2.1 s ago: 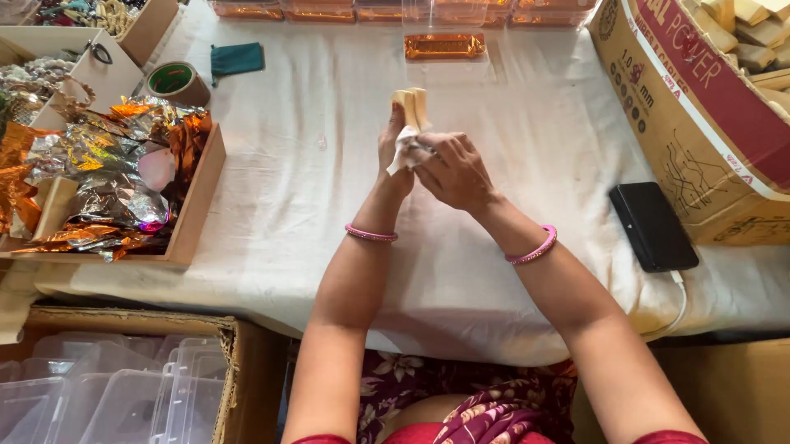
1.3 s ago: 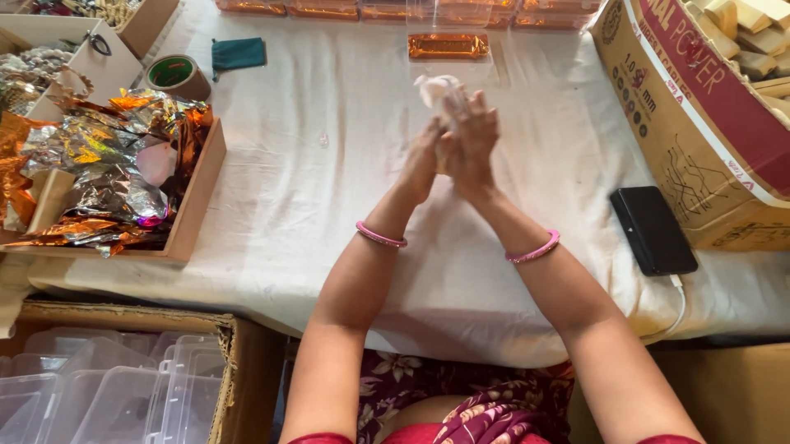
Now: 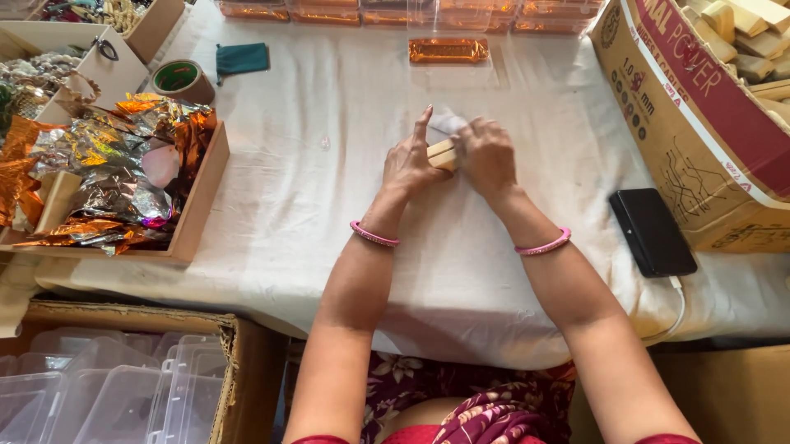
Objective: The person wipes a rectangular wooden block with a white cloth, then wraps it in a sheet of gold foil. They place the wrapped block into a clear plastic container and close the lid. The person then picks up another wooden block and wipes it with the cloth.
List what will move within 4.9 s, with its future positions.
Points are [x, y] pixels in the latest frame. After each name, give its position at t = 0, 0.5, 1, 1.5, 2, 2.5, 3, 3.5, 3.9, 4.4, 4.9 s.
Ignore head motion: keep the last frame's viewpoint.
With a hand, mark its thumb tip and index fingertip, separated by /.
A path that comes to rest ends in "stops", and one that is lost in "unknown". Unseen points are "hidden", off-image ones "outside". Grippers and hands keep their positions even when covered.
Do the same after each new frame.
pair of pale wooden blocks: [446, 153] [445, 149] [451, 154] [391, 119] [402, 121] [426, 117] [439, 112] [461, 137] [469, 144] [457, 151] [439, 125]
white cloth: [449, 123] [456, 134] [451, 108] [409, 164] [401, 154] [414, 156] [443, 132] [487, 110] [494, 104] [463, 119] [459, 137]
left hand: [452, 176]/[426, 104] [453, 165]/[424, 102] [447, 130]/[455, 119] [375, 111]/[384, 96] [384, 116]/[409, 113] [407, 119]/[436, 112] [426, 119]/[443, 111] [450, 129]/[467, 119] [471, 138]/[474, 118] [464, 163]/[439, 100] [446, 128]/[420, 103]
right hand: [460, 135]/[467, 127] [467, 142]/[468, 130] [445, 144]/[452, 109] [432, 169]/[426, 162] [401, 191]/[396, 150] [412, 175]/[411, 133] [429, 161]/[440, 116] [490, 120]/[504, 91] [477, 119]/[483, 90] [456, 133]/[455, 110] [460, 130]/[462, 119]

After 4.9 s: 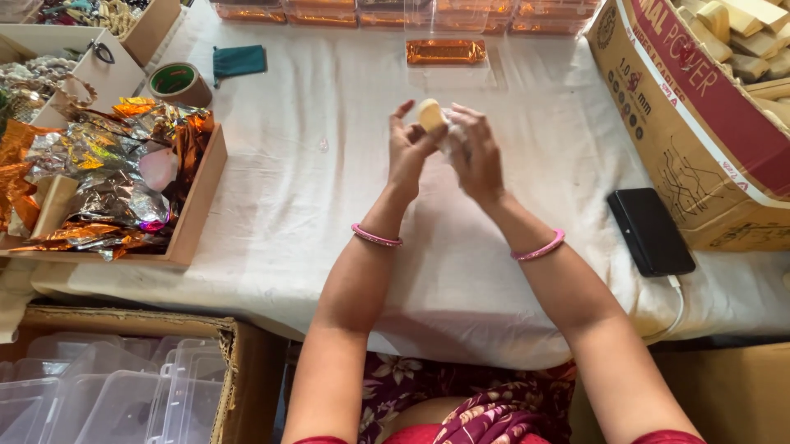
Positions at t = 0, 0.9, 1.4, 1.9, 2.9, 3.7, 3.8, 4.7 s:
pair of pale wooden blocks: [433, 123] [408, 113] [434, 120] [445, 132] [430, 151] [434, 152] [437, 152] [441, 156]
white cloth: [453, 136] [415, 138] [448, 122] [462, 115] [462, 120] [453, 132] [465, 127] [461, 131]
left hand: [440, 127]/[414, 101] [392, 115]/[401, 94] [422, 122]/[429, 100] [438, 128]/[432, 100] [441, 165]/[408, 107] [444, 171]/[418, 101] [445, 176]/[418, 102] [442, 180]/[429, 101]
right hand: [454, 129]/[456, 117] [413, 164]/[407, 134] [433, 140]/[455, 99] [453, 121]/[473, 90] [445, 150]/[447, 120] [443, 151]/[440, 134] [459, 147]/[455, 132] [450, 141]/[454, 142]

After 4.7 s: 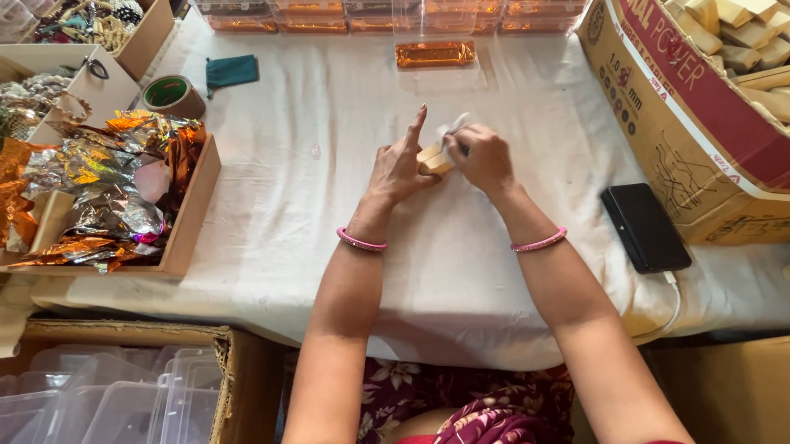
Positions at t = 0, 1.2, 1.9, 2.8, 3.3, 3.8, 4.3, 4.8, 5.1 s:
pair of pale wooden blocks: [436, 158] [427, 106] [439, 131] [414, 131] [399, 132] [428, 135] [448, 146] [462, 150] [432, 162]
white cloth: [454, 133] [427, 116] [450, 110] [456, 118] [422, 133] [450, 107] [487, 98] [481, 106] [435, 136]
left hand: [438, 181]/[421, 105] [411, 129]/[423, 111] [425, 129]/[443, 115] [450, 172]/[446, 142] [389, 116]/[379, 101] [414, 128]/[430, 113] [444, 132]/[457, 117] [469, 150]/[460, 113] [441, 171]/[415, 105]
right hand: [443, 143]/[447, 144] [423, 147]/[424, 112] [424, 157]/[431, 108] [449, 126]/[448, 114] [414, 153]/[416, 130] [432, 141]/[450, 93] [463, 131]/[479, 85] [482, 113]/[477, 99] [436, 138]/[433, 121]

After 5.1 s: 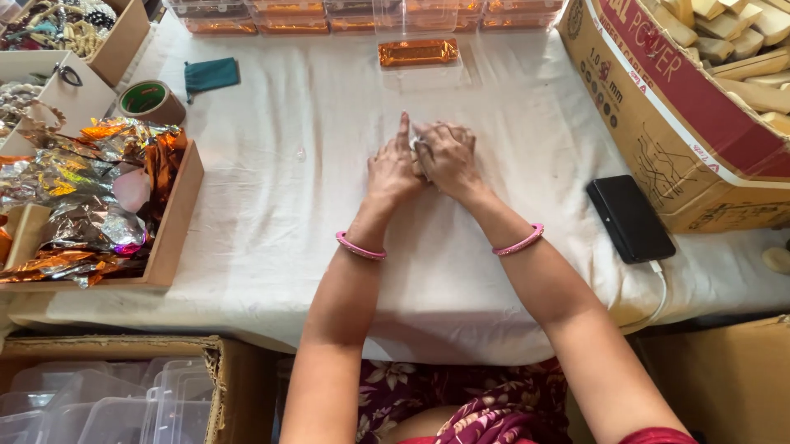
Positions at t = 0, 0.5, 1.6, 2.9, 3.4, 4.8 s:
pair of pale wooden blocks: [420, 164] [395, 132] [402, 122] [413, 141] [380, 122] [392, 123]
white cloth: [421, 138] [396, 117] [414, 111] [425, 140] [384, 161] [414, 151]
left hand: [429, 173]/[400, 107] [388, 123]/[404, 112] [397, 126]/[407, 115] [393, 117]/[418, 120] [357, 116]/[380, 107] [387, 115]/[370, 101]
right hand: [422, 140]/[419, 122] [396, 159]/[397, 119] [415, 140]/[436, 100] [402, 166]/[421, 131] [379, 186]/[380, 139] [403, 155]/[413, 128]

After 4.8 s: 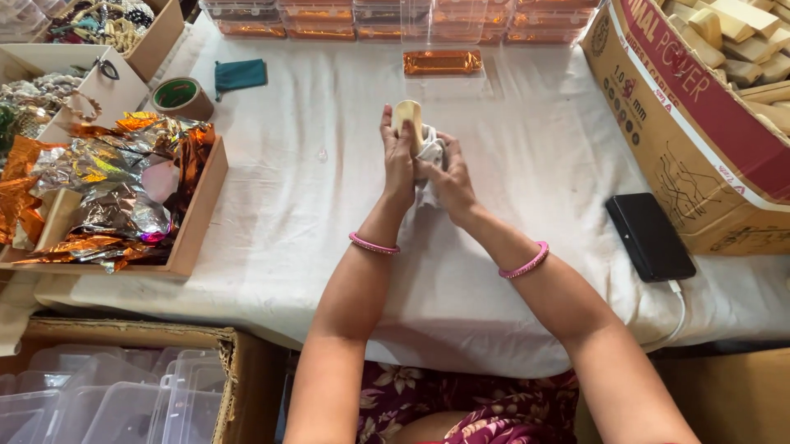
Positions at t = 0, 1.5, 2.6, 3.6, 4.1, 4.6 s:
pair of pale wooden blocks: [409, 130] [436, 165] [450, 138] [413, 121] [448, 146] [434, 159]
white cloth: [428, 158] [453, 152] [489, 122] [433, 139] [486, 126] [453, 144]
left hand: [404, 121]/[388, 107] [448, 176]/[406, 113] [445, 139]/[436, 112] [399, 133]/[408, 118] [450, 158]/[434, 125] [440, 173]/[413, 122]
right hand: [418, 161]/[428, 135] [453, 150]/[463, 129] [493, 122]/[498, 98] [419, 162]/[423, 134] [498, 114]/[498, 103] [450, 144]/[456, 137]

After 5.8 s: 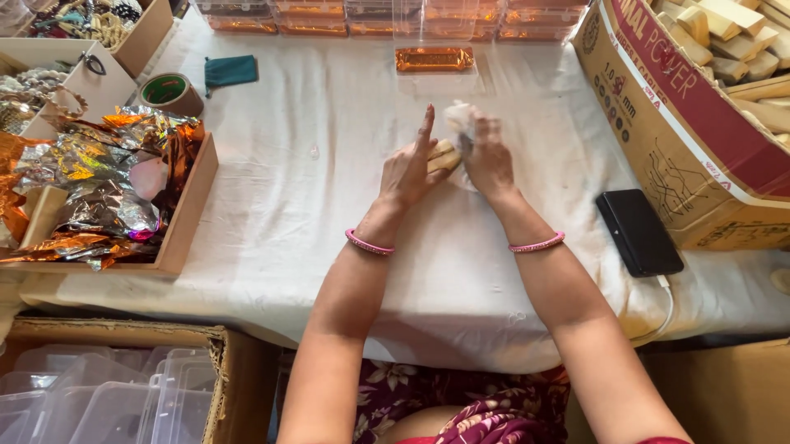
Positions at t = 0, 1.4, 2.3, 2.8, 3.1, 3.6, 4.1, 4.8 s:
pair of pale wooden blocks: [443, 155] [415, 170] [417, 169] [446, 161] [438, 161] [441, 164] [450, 159] [450, 159]
white cloth: [462, 127] [426, 151] [421, 153] [412, 157] [468, 139] [474, 131] [474, 125] [497, 137]
bunch of crumpled gold and silver foil: [95, 187] [95, 187] [95, 187] [95, 187] [95, 187] [95, 187] [94, 180] [91, 164]
left hand: [450, 170]/[425, 105] [414, 176]/[401, 110] [426, 176]/[409, 115] [417, 169]/[401, 109] [436, 183]/[400, 108] [434, 177]/[427, 112] [144, 136]/[89, 122] [29, 158]/[74, 164]
right hand: [458, 134]/[463, 114] [418, 164]/[426, 150] [429, 162]/[429, 152] [420, 177]/[413, 175] [481, 142]/[477, 144] [487, 129]/[479, 128] [489, 117]/[493, 101] [165, 181]/[152, 162]

